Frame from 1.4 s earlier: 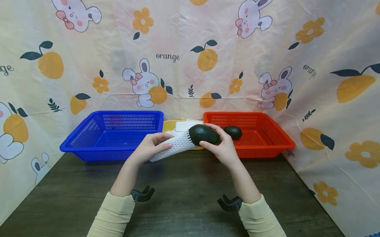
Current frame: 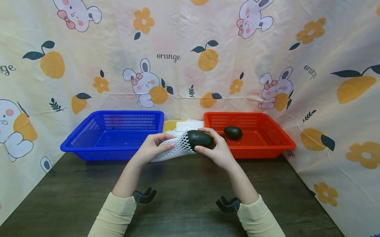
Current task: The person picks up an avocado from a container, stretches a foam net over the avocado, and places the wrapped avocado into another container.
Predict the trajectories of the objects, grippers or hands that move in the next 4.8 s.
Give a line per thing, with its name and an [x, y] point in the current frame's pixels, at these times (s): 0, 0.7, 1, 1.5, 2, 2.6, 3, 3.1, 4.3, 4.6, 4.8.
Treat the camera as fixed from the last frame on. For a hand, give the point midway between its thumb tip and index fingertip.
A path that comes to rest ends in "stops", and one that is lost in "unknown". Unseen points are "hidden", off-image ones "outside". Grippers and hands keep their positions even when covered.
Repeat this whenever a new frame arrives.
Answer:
dark green avocado: [198, 140] [194, 140] [193, 140] [192, 139] [190, 139] [187, 140] [186, 141] [185, 141] [181, 144] stops
right hand: [197, 138] [197, 136] [197, 138] [199, 137] [199, 133] [199, 138] [199, 138] [199, 138] [193, 141] [192, 142] [191, 143]

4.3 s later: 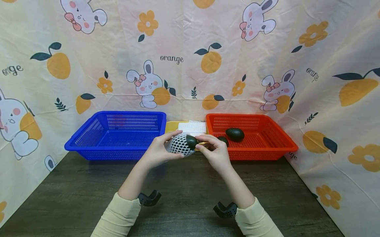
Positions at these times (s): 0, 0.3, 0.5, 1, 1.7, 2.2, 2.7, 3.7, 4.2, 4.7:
right hand: [196, 142] [194, 143] [193, 144] [192, 144] [192, 145] [192, 145] [191, 146] [194, 143] [190, 142] [187, 145]

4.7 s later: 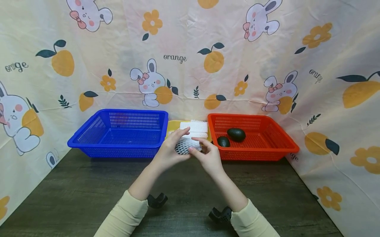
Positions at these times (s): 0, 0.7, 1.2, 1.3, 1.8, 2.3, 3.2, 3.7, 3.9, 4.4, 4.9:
dark green avocado: [186, 145] [185, 146] [186, 145] [187, 143] [190, 140] [192, 136] [194, 139] [195, 138] [194, 138] [189, 142] [187, 143]
white foam net sleeve: [186, 145] [186, 145] [187, 144] [188, 143] [190, 140] [192, 136] [194, 138] [195, 137] [194, 137] [191, 141] [189, 142]
left hand: [191, 142] [189, 144] [187, 141] [186, 139] [181, 134] [180, 134] [179, 137] [180, 135] [182, 136] [187, 141] [186, 144]
right hand: [190, 144] [196, 140] [199, 138] [200, 137] [203, 135] [205, 133] [208, 136] [208, 134] [208, 134] [204, 137] [200, 139]

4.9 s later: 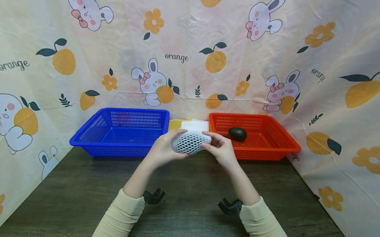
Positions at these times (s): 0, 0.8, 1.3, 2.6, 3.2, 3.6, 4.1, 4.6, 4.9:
dark green avocado: [188, 142] [186, 143] [175, 137] [147, 122] [143, 124] [143, 127] [149, 129] [151, 132] [153, 134]
white foam net sleeve: [190, 142] [188, 142] [177, 136] [149, 122] [144, 123] [145, 125] [150, 128] [152, 131] [154, 133]
left hand: [187, 144] [186, 144] [175, 137] [146, 123] [142, 124] [142, 129] [145, 130] [148, 133] [149, 133]
right hand: [201, 139] [200, 138] [208, 135] [221, 144] stops

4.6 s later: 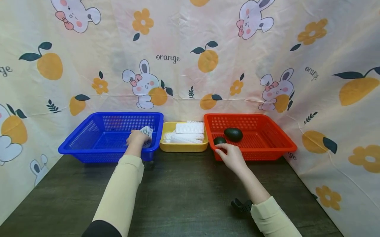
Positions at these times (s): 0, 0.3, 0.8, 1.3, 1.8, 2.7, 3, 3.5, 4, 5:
left hand: [141, 136] [143, 137] [144, 136] [145, 137] [145, 137] [157, 141] [157, 147] stops
right hand: [215, 148] [215, 148] [215, 148] [215, 148] [215, 149] [226, 139] [229, 138] [226, 137] [222, 138] [217, 140]

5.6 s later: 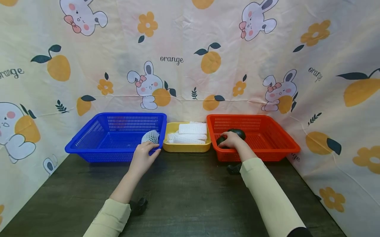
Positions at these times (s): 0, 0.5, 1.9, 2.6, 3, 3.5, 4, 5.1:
dark green avocado: [223, 142] [224, 141] [227, 128] [216, 135] [210, 145] [204, 158] [201, 166] [201, 179]
right hand: [219, 141] [220, 139] [224, 124] [213, 134] [207, 143] [200, 157] [198, 166] [197, 178]

